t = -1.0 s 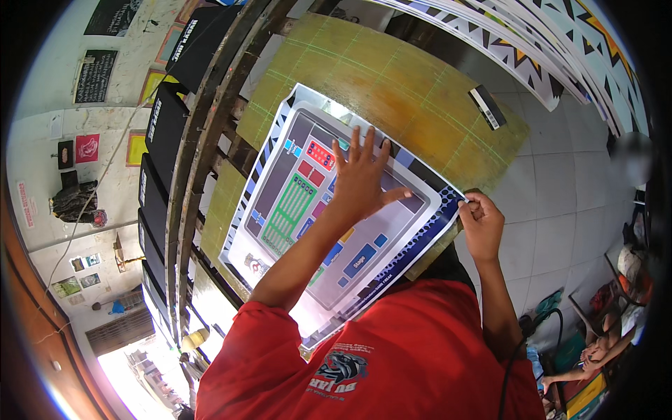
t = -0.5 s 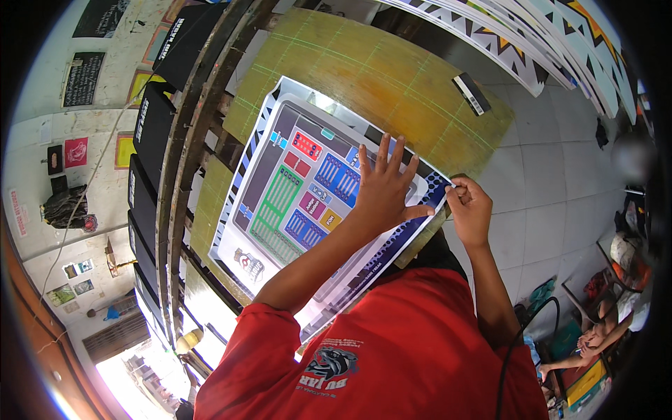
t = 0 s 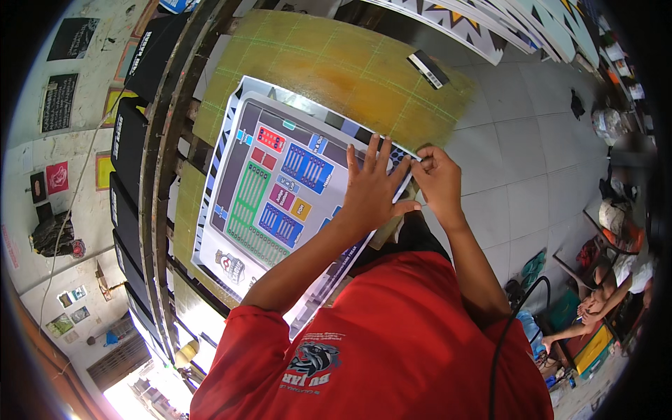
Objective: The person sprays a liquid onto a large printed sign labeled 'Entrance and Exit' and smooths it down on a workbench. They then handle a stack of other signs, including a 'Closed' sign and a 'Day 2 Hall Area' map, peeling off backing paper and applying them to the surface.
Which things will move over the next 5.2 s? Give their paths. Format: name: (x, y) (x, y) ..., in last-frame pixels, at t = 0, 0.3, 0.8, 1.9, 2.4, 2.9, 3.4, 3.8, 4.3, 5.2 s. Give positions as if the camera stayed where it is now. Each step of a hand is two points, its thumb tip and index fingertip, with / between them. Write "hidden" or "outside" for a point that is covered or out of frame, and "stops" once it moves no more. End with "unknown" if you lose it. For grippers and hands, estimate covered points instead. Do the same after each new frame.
Day 2 Hall Area map sheet: (281, 195) (281, 199) (283, 200) (274, 219) (281, 214) (290, 207) (291, 205) (291, 206) (293, 205) (286, 211)
small black and white squeegee: (428, 69) (428, 69) (428, 69) (423, 56) (248, 71) (274, 83) (319, 106) (372, 137) (368, 117) (364, 118)
left hand: (419, 206)/(406, 157) (415, 200)/(406, 156) (404, 183)/(406, 148) (406, 207)/(375, 175) (305, 306)/(282, 309) (290, 321)/(275, 329) (282, 323)/(271, 331) (276, 323)/(266, 332) (274, 321)/(270, 326) (257, 322)/(259, 321)
right hand: (413, 163)/(419, 157) (415, 163)/(423, 155) (412, 156)/(418, 145) (426, 58)/(429, 49) (251, 66)/(247, 66) (276, 78)/(271, 78) (320, 97)/(316, 97) (375, 126)/(372, 126) (377, 110)/(370, 106) (368, 107)/(365, 103)

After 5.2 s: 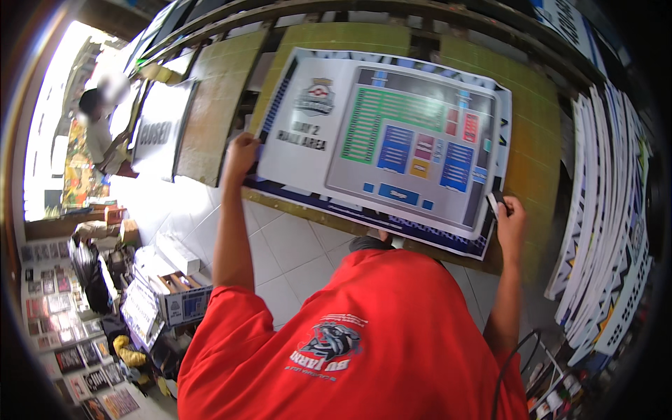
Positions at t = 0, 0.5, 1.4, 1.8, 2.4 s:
Day 2 Hall Area map sheet: (394, 144) (416, 135) (441, 127) (409, 117) (571, 250)
small black and white squeegee: (497, 205) (492, 202) (488, 160) (488, 157) hidden
left hand: (255, 141)/(255, 143) (201, 113)/(205, 109) (109, 47)/(114, 32) unknown
right hand: (502, 204)/(504, 200) (498, 199)/(501, 200) (494, 153)/(498, 158) (495, 150)/(500, 155) (505, 203)/(508, 203)

